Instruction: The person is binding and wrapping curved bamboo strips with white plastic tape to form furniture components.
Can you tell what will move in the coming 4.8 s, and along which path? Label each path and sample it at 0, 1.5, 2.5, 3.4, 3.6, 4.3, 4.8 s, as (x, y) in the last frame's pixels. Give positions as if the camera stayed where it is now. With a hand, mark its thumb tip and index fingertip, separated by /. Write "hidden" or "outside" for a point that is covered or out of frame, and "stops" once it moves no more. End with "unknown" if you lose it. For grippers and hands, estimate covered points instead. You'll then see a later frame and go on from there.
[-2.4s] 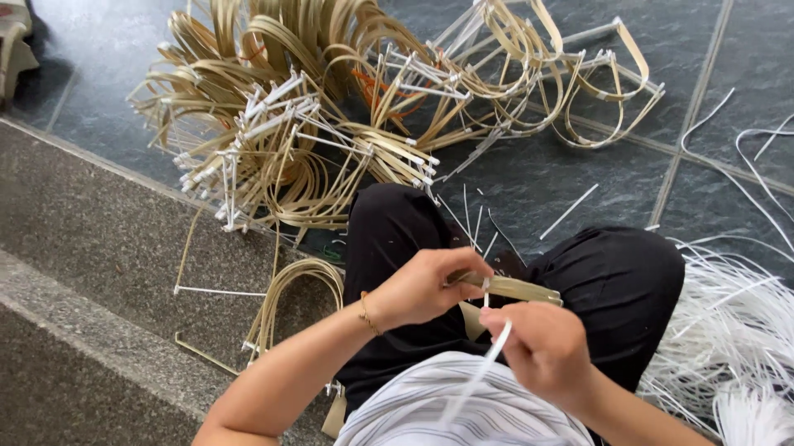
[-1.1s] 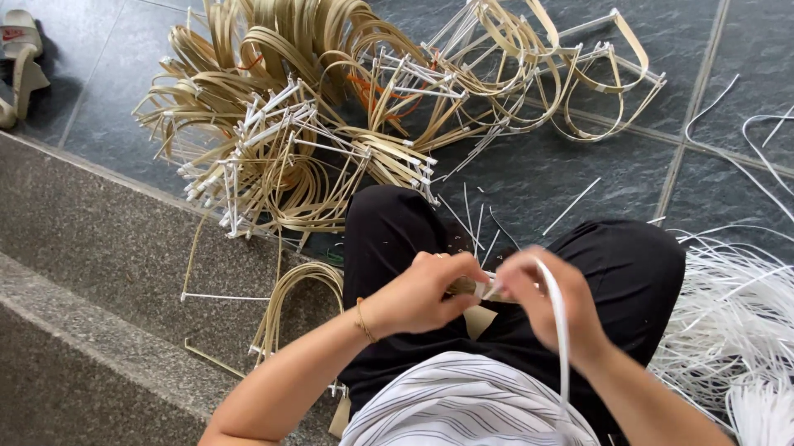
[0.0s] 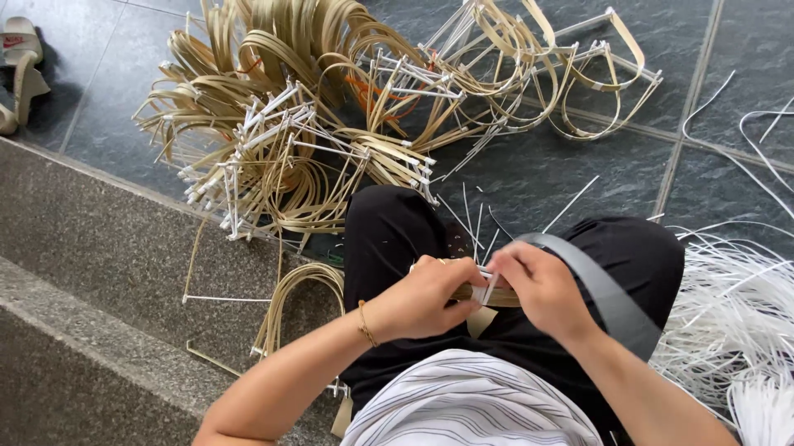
taped U-shaped bamboo frame: (494, 292) (488, 218) (560, 230) (541, 222) (524, 213) (539, 217) (550, 220)
white plastic binding strip: (564, 254) (548, 205) (514, 239) (509, 239) (524, 241) (515, 242) (514, 238)
left hand: (473, 311)/(478, 289) (452, 248)/(467, 255) (471, 255)/(482, 266) (473, 249)/(486, 254) (474, 247)/(485, 254) stops
right hand: (502, 261)/(495, 267) (546, 258)/(538, 246) (483, 253)/(484, 243) (481, 257)/(483, 249) (483, 253)/(487, 235) (493, 243)/(497, 235) (488, 284)/(495, 278)

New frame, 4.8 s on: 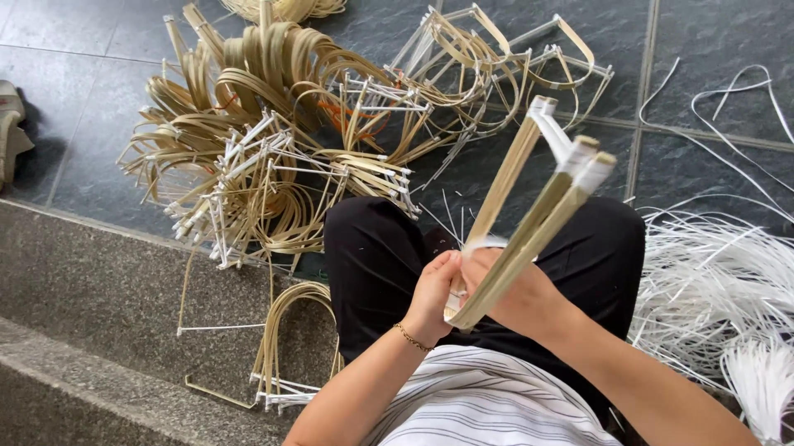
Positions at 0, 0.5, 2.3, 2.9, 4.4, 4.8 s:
taped U-shaped bamboo frame: (521, 223) (430, 197) (384, 205) (412, 174) (483, 91) (483, 91)
white plastic binding strip: (486, 243) (462, 317) (543, 272) (541, 245) hidden hidden
green-handled scissors: hidden hidden (649, 420) (567, 343) hidden hidden
pair of U-shaped bamboo strips: hidden hidden hidden hidden (304, 318) (427, 252)
left hand: (458, 254)/(467, 264) (452, 237)/(462, 241) (458, 232)/(456, 236) (453, 218)/(457, 221) (258, 319)/(254, 322) (362, 271)/(356, 272)
right hand: (468, 290)/(473, 283) (457, 322)/(449, 305) (618, 410)/(649, 381) (546, 353)/(566, 327) unknown

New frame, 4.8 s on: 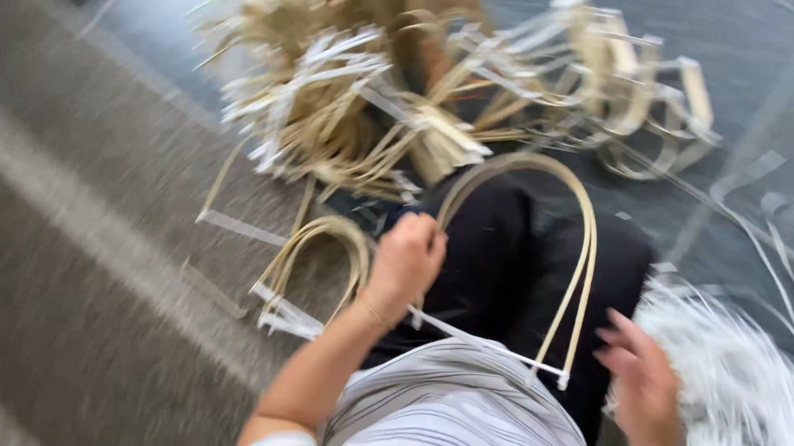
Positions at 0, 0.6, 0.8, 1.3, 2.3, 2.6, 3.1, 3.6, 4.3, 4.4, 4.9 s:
pair of U-shaped bamboo strips: (515, 248) (560, 288) (561, 287) (561, 283) (562, 285) (560, 290) (556, 291) (558, 289) stops
left hand: (438, 235)/(431, 233) (498, 271)/(498, 243) (499, 272)/(499, 245) (498, 280)/(499, 250) (498, 280)/(498, 238) (504, 315)/(503, 271) (499, 283)/(500, 248) (495, 278)/(500, 246) (495, 273)/(504, 242) stops
right hand: (628, 350)/(625, 323) (594, 364)/(610, 335) (594, 363)/(612, 334) (599, 360)/(615, 332) (612, 360)/(624, 331) (599, 359)/(616, 327) (596, 358)/(615, 326) (594, 355)/(615, 323) (597, 352)/(620, 319) (596, 352)/(620, 319) (600, 365)/(595, 337)

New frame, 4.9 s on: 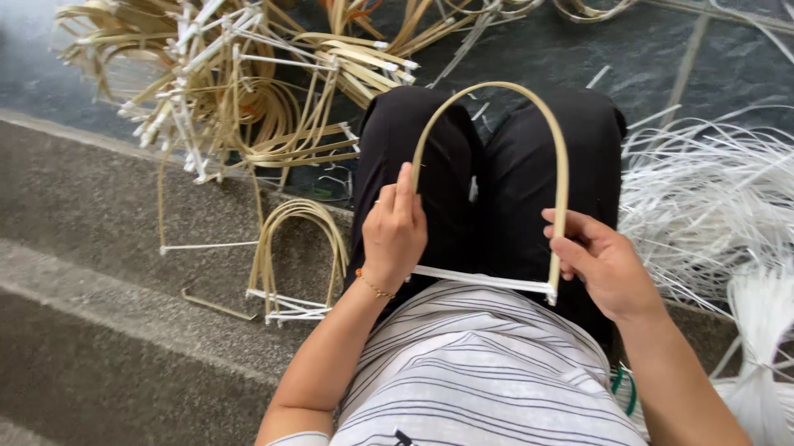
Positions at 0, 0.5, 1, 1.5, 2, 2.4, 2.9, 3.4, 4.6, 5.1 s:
pair of U-shaped bamboo strips: (489, 183) (484, 182) (486, 185) (486, 171) (489, 196) (496, 193) (480, 196) (432, 175) (501, 197) (489, 197)
white plastic binding strip: hidden hidden hidden hidden hidden hidden hidden hidden (643, 95) (563, 182)
left hand: (416, 197)/(406, 163) (408, 199)/(402, 164) (407, 195)/(406, 163) (415, 183)/(419, 160) (416, 194)/(426, 171) (448, 178)/(456, 152) (453, 207)/(463, 164) (376, 174)/(388, 143) (441, 190)/(457, 173) (451, 204)/(460, 175)
right hand: (556, 243)/(547, 217) (559, 243)/(553, 214) (562, 250)/(559, 217) (543, 208)/(547, 185) (540, 220)/(547, 188) (533, 208)/(547, 199) (514, 211)/(522, 202) (679, 332)/(683, 330) (605, 175)/(603, 164) (754, 231)/(743, 231)

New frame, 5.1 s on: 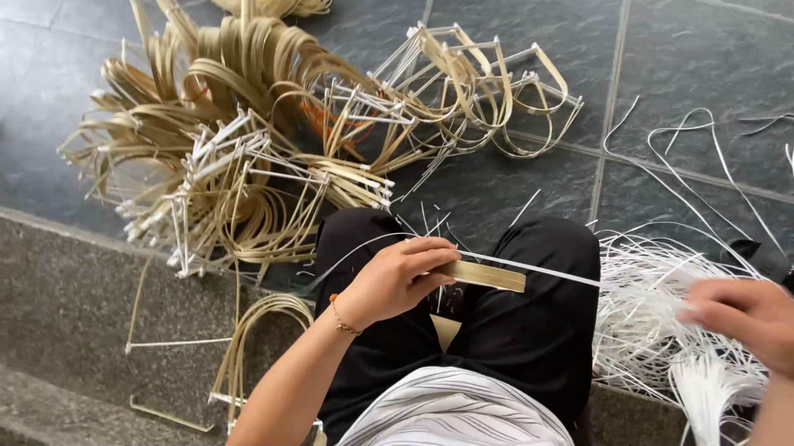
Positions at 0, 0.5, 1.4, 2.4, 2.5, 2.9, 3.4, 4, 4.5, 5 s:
pair of U-shaped bamboo strips: (481, 275) (473, 276) (469, 279) (480, 288) (471, 285) (479, 279) (480, 284) (484, 294) (474, 286) (480, 295)
white plastic binding strip: (533, 268) (527, 289) (507, 353) (481, 241) (466, 275) (455, 295) (489, 354) (458, 251) (520, 219) (534, 289)
left hand: (449, 281)/(457, 256) (447, 286)/(454, 260) (453, 293)/(471, 264) (464, 301)/(469, 279) (461, 295)/(462, 283) (461, 279)/(459, 282) (465, 299)/(470, 280) (466, 309)/(479, 282) (461, 300)/(468, 279) (464, 318)/(471, 288)

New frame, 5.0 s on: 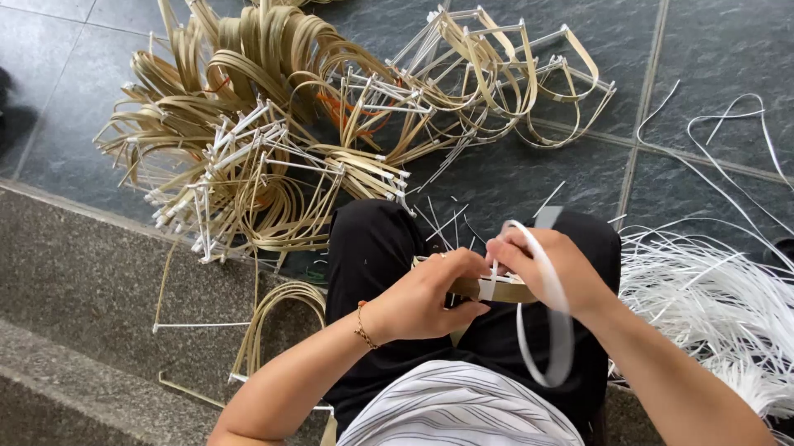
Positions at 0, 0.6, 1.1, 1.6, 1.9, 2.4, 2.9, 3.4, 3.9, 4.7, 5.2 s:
pair of U-shaped bamboo strips: (496, 290) (481, 281) (498, 285) (495, 285) (491, 280) (497, 285) (488, 282) (490, 290) stops
white plastic binding strip: (552, 285) (551, 201) (592, 280) (545, 235) (487, 298) (589, 250) (479, 305) (538, 227) (552, 204) (592, 306) (537, 248)
left hand: (479, 312)/(487, 283) (477, 294)/(484, 274) (484, 308)/(493, 280) (479, 297)/(491, 276) (480, 292)/(486, 272) (480, 301)/(496, 274) (480, 294)/(486, 273) (470, 309)/(469, 273) (469, 300)/(482, 276) (473, 308)/(488, 285) (479, 309)/(497, 284)
right hand: (498, 249)/(494, 260) (500, 307)/(502, 302) (498, 242)/(501, 257) (576, 221)/(569, 227) (486, 321)/(485, 317) (504, 233)/(501, 247) (490, 314)/(488, 311) (465, 234)/(466, 246) (523, 184)/(529, 194) (529, 284)/(526, 284) (523, 232)/(524, 243)

